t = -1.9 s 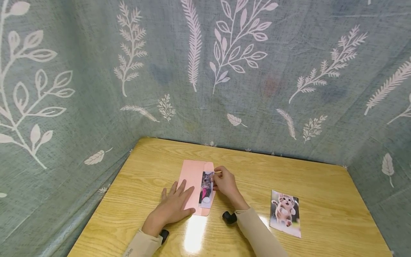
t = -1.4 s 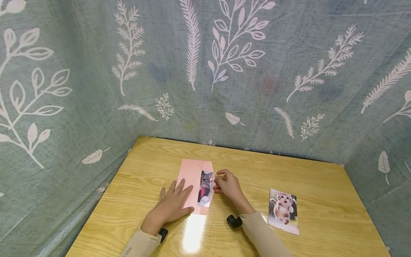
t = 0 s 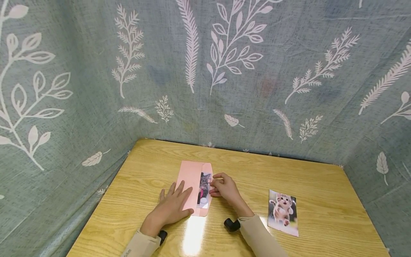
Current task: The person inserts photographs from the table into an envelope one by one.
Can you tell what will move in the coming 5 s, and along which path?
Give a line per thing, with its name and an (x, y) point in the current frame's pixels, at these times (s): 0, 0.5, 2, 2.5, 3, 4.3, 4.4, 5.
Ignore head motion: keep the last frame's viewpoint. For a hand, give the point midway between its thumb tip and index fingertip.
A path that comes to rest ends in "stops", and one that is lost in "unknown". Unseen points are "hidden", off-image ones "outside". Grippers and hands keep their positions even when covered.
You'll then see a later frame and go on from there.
right hand: (207, 180) (205, 179) (200, 178) (199, 180) (204, 181) (242, 180) (247, 180) (268, 186)

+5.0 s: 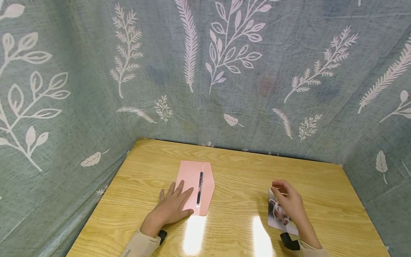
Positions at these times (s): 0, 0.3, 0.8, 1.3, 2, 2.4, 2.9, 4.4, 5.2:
photo of cream kitten with raised paws: (281, 212) (281, 212) (281, 212) (282, 212) (280, 213) (281, 212) (276, 208) (250, 191) (234, 183)
right hand: (268, 186) (277, 191) (285, 197) (286, 202) (292, 203) (294, 201) (288, 193) (262, 179) (245, 170)

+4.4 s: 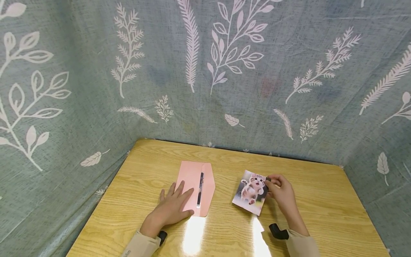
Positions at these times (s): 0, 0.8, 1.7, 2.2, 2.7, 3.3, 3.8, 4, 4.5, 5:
photo of cream kitten with raised paws: (251, 192) (235, 184) (223, 179) (219, 178) (215, 181) (212, 185) (210, 186) (208, 187) stops
right hand: (263, 180) (246, 171) (232, 166) (228, 166) (223, 168) (219, 170) (215, 171) (213, 171) (209, 172) (207, 172)

